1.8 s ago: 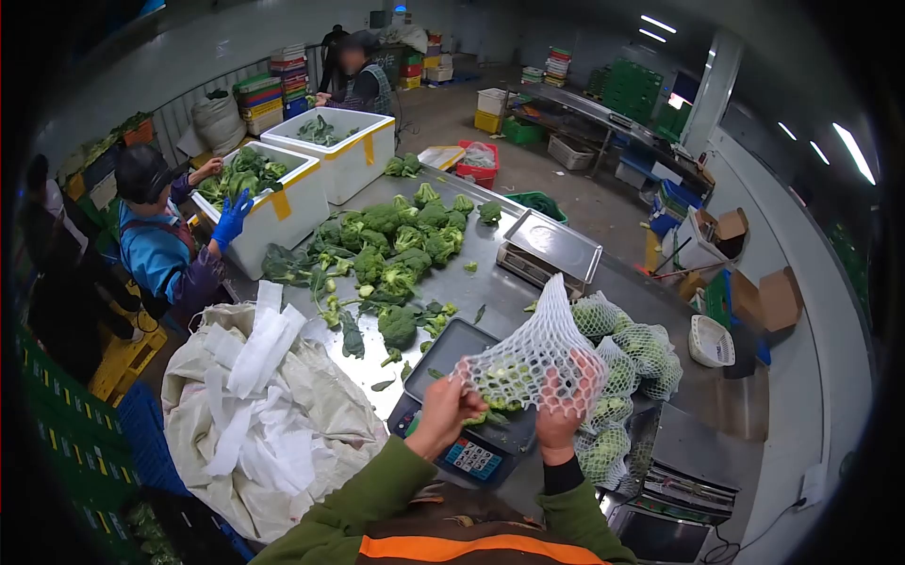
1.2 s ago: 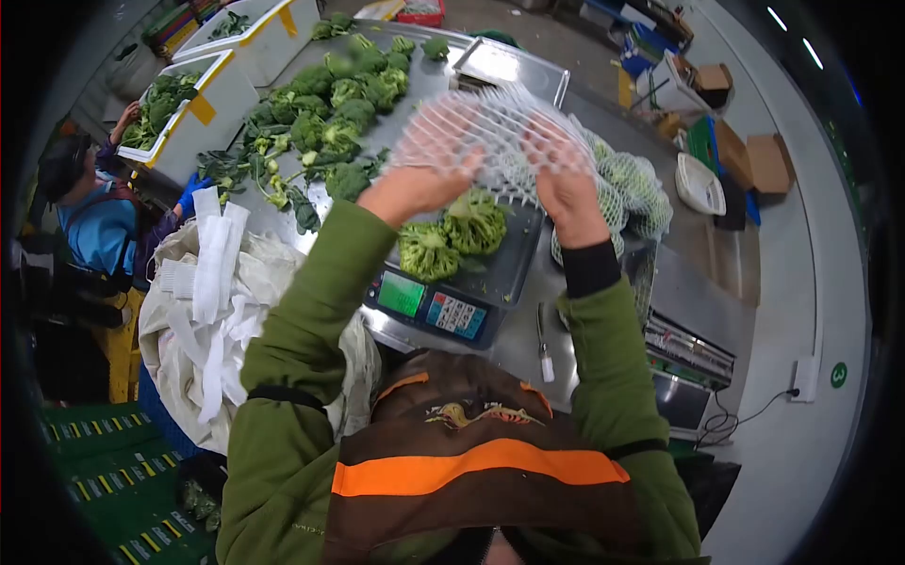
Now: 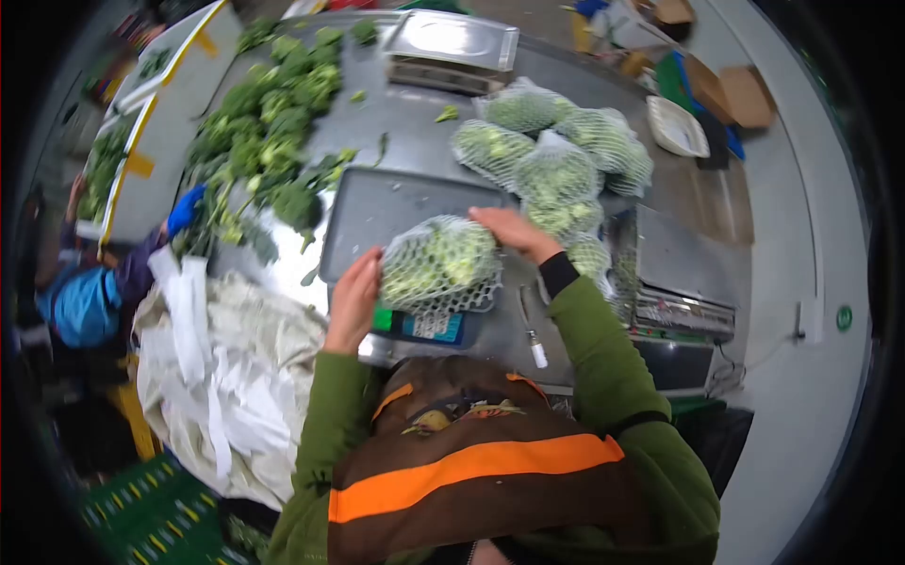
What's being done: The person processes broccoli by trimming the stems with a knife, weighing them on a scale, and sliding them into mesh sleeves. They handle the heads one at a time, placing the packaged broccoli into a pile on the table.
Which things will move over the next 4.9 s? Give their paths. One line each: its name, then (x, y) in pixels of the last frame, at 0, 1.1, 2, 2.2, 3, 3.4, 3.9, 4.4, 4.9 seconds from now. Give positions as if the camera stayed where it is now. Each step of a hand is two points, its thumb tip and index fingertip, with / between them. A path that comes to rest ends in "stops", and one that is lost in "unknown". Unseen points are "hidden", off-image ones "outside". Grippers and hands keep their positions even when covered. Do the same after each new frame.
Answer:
white foam mesh sleeve: (440, 264) (538, 119) stops
pair of broccoli heads: (440, 264) (538, 120) stops
broccoli head: (288, 127) (288, 127) (277, 139) (276, 148) (409, 212) (422, 216) (433, 220) (434, 230) (358, 253)
leafy broccoli head: (296, 205) (296, 205) (296, 205) (296, 205) (291, 198) (263, 192) (349, 224) (378, 246) (347, 272)
left hand: (375, 267)/(378, 251) (455, 132)/(435, 115) (261, 160)/(269, 157) (258, 163)/(270, 154) (314, 204)/(280, 180) (233, 206)/(264, 183) (342, 249)/(328, 218) (397, 278)/(356, 242) (358, 288)/(323, 255)
right hand: (470, 218)/(469, 226) (569, 133)/(584, 115) (481, 192)/(480, 186) (457, 196)/(455, 189) (426, 230)/(430, 201) (432, 234)/(440, 212) (447, 242)/(459, 233) (443, 251)/(454, 233) (389, 256)/(366, 230)

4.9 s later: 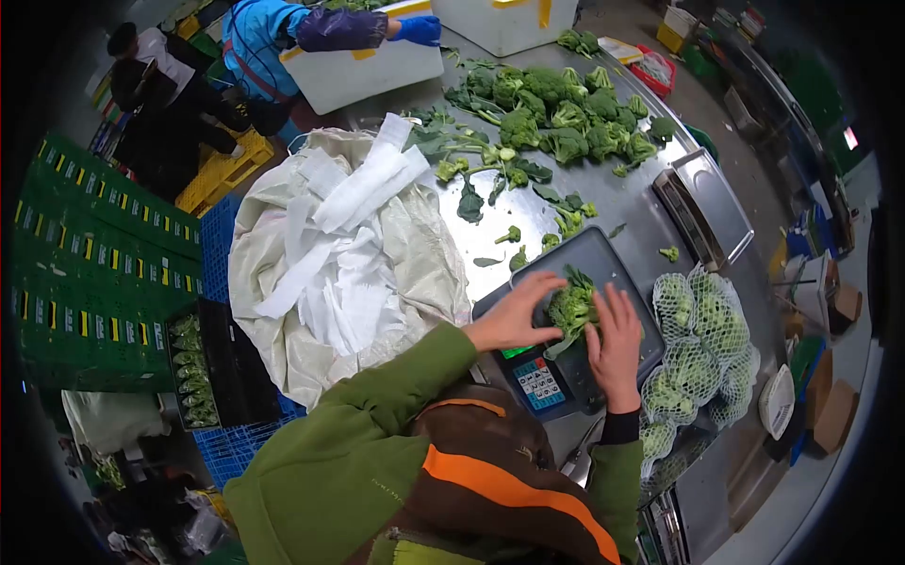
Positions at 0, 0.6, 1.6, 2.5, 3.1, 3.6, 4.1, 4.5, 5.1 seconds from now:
broccoli head: (580, 304) (590, 310) (615, 339) (615, 339) (615, 339) (615, 339) (615, 339) (615, 339) (601, 353)
leafy broccoli head: (568, 311) (577, 312) (577, 312) (577, 312) (577, 312) (577, 312) (577, 312) (577, 312) (567, 330)
white foam mesh sleeve: hidden (361, 184) (502, 216) (411, 229) (451, 239) (593, 254) (656, 288) (657, 280) (584, 335)
left hand: (551, 323)/(555, 278) (347, 212)/(340, 204) (462, 249)/(460, 229) (363, 228)/(361, 219) (443, 254)/(428, 236) (541, 303)/(533, 290) (674, 288)/(696, 280) (622, 315)/(642, 276) (585, 292)/(582, 292)
right hand: (595, 327)/(602, 297) (584, 329)/(596, 305) (470, 264)/(468, 255) (455, 281)/(462, 273) (413, 321)/(418, 299) (611, 276)/(627, 256) (601, 325)/(619, 285) (667, 321)/(675, 295) (631, 326)/(624, 339)

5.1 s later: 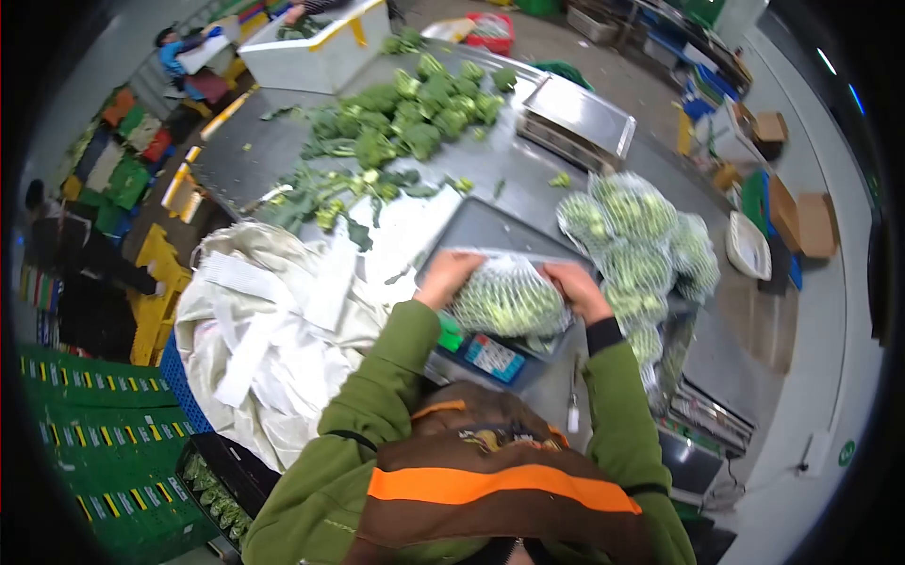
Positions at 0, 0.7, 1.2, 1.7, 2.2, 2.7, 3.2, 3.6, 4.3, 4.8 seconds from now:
broccoli head: (530, 301) (532, 334) (619, 349) (694, 297) (738, 305) (710, 309) stops
leafy broccoli head: (485, 298) (494, 325) (596, 325) (680, 279) (732, 292) hidden hidden hidden hidden hidden
white foam mesh sleeve: (508, 294) (505, 330) (598, 336) (677, 289) (731, 302) (710, 309) stops
broccoli head: (420, 141) (420, 141) (420, 141) (420, 141) (420, 141) (420, 141) (420, 138) (429, 153) (496, 236) (524, 271)
left hand: (482, 257)/(481, 259) (491, 343)/(484, 296) (608, 337)/(598, 311) (681, 300)/(661, 274) (736, 298)/(725, 283) (637, 251)/(633, 238) (421, 148)/(407, 133) (425, 144)/(412, 135) (477, 216)/(478, 215) (438, 141)/(446, 125)
right hand: (544, 263)/(543, 277) (544, 343)/(553, 305) (638, 348)/(632, 344) (713, 288)/(722, 285) (757, 292)/(759, 297) (731, 303)/(744, 294) (637, 285)/(637, 279) (570, 266)/(571, 258) (484, 241)/(496, 195) (522, 284)/(535, 242)

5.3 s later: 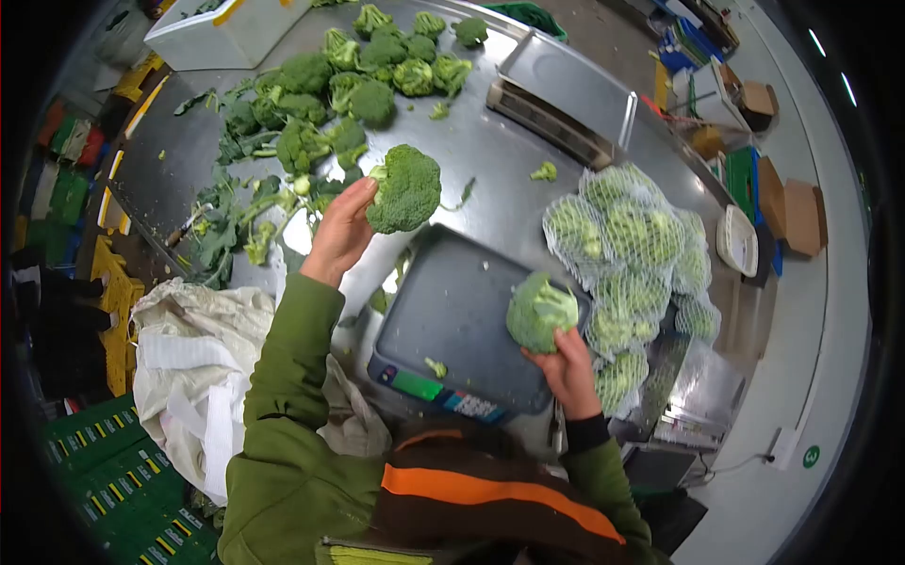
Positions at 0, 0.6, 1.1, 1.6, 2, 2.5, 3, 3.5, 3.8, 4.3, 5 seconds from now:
white foam mesh sleeve: (376, 251) (376, 251) (376, 251) (533, 304) (526, 351) (260, 412) stops
broccoli head: (542, 312) (522, 344) stops
broccoli head: (402, 188) (474, 342) (468, 340) (468, 340) (468, 340) (468, 340) (453, 334) (349, 372) (335, 389) (289, 379) (275, 361)
knife with white handle: (558, 421) (558, 421) (558, 421) (558, 421) (558, 421) (558, 421) (565, 409) (488, 367) (385, 358) (367, 350) (326, 366)
left hand: (367, 183)/(380, 176) (465, 356)/(458, 328) (342, 272)/(328, 266) (513, 431)/(496, 410) (466, 424)/(491, 366) (304, 322)/(282, 305) (468, 347)/(437, 303) (365, 395)/(324, 338) (363, 406)/(316, 363) (288, 397)/(266, 341) (301, 371)/(258, 350)
right hand: (554, 331)/(548, 308) (511, 380)/(544, 339) (567, 383)/(602, 355) (496, 449)/(498, 433) (604, 478)/(575, 465) (600, 388)/(605, 382) (562, 426)/(560, 420) (504, 399)/(491, 390) (400, 391)/(403, 374) (395, 368)/(390, 356) (365, 372)/(361, 361)

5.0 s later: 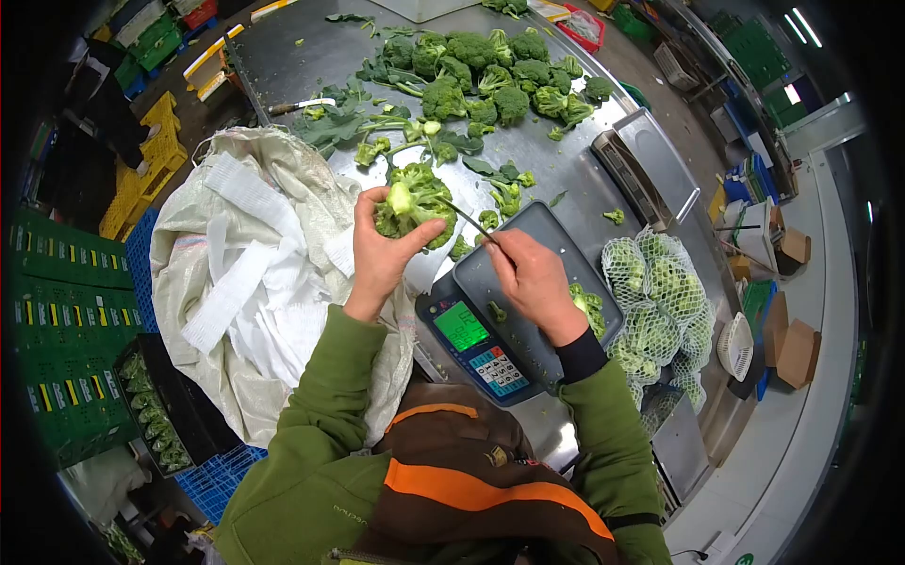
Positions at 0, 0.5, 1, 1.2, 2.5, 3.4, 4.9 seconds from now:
white foam mesh sleeve: (341, 251) (341, 251) (341, 251) (341, 251) (434, 237) (580, 321) (591, 309)
broccoli head: (416, 205) (425, 212) (417, 216) (426, 216) (543, 289) hidden hidden
knife with white handle: (474, 223) (477, 232) (526, 203) (567, 236) (555, 465) hidden hidden
left hand: (440, 222)/(396, 193) (446, 223)/(409, 199) (432, 209)/(406, 197) (445, 228)/(415, 205) (421, 251)/(414, 225) (563, 290)/(579, 276) (585, 317)/(603, 290)
right hand: (492, 250)/(492, 241) (486, 251)/(485, 242) (524, 226)/(524, 229) (557, 271)/(552, 266) (606, 330)/(637, 315) (623, 351)/(608, 350) (599, 343)/(622, 316)

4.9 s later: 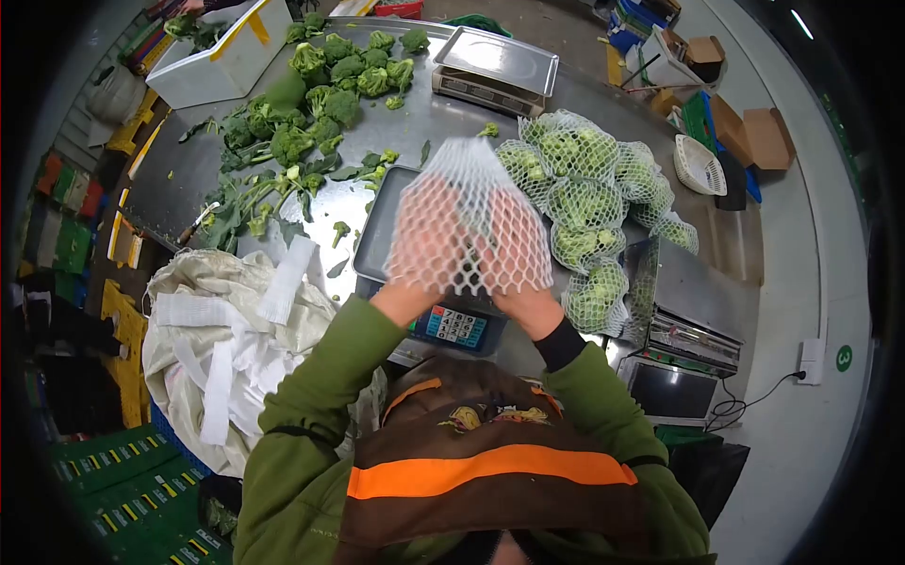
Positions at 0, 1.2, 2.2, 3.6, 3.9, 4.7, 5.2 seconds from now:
white foam mesh sleeve: (467, 223) (508, 257) (659, 227) stops
broccoli head: hidden (528, 262) (668, 228) stops
broccoli head: hidden (485, 250) (646, 228) stops
long-stemmed broccoli head: (291, 144) (291, 144) (291, 144) (340, 163) (335, 184) (342, 212) (362, 195)
left hand: (459, 234)/(459, 200) (492, 258)/(473, 235) (534, 183)/(530, 178) (330, 171)/(316, 154) (332, 190)/(316, 173) (315, 211)/(345, 193) (344, 203)/(363, 194)
right hand: (488, 247)/(489, 210) (559, 261)/(548, 244) (705, 220)/(707, 220) (398, 169)/(397, 152) (353, 191)/(359, 178) (366, 160)/(360, 154) (377, 180)/(383, 154)

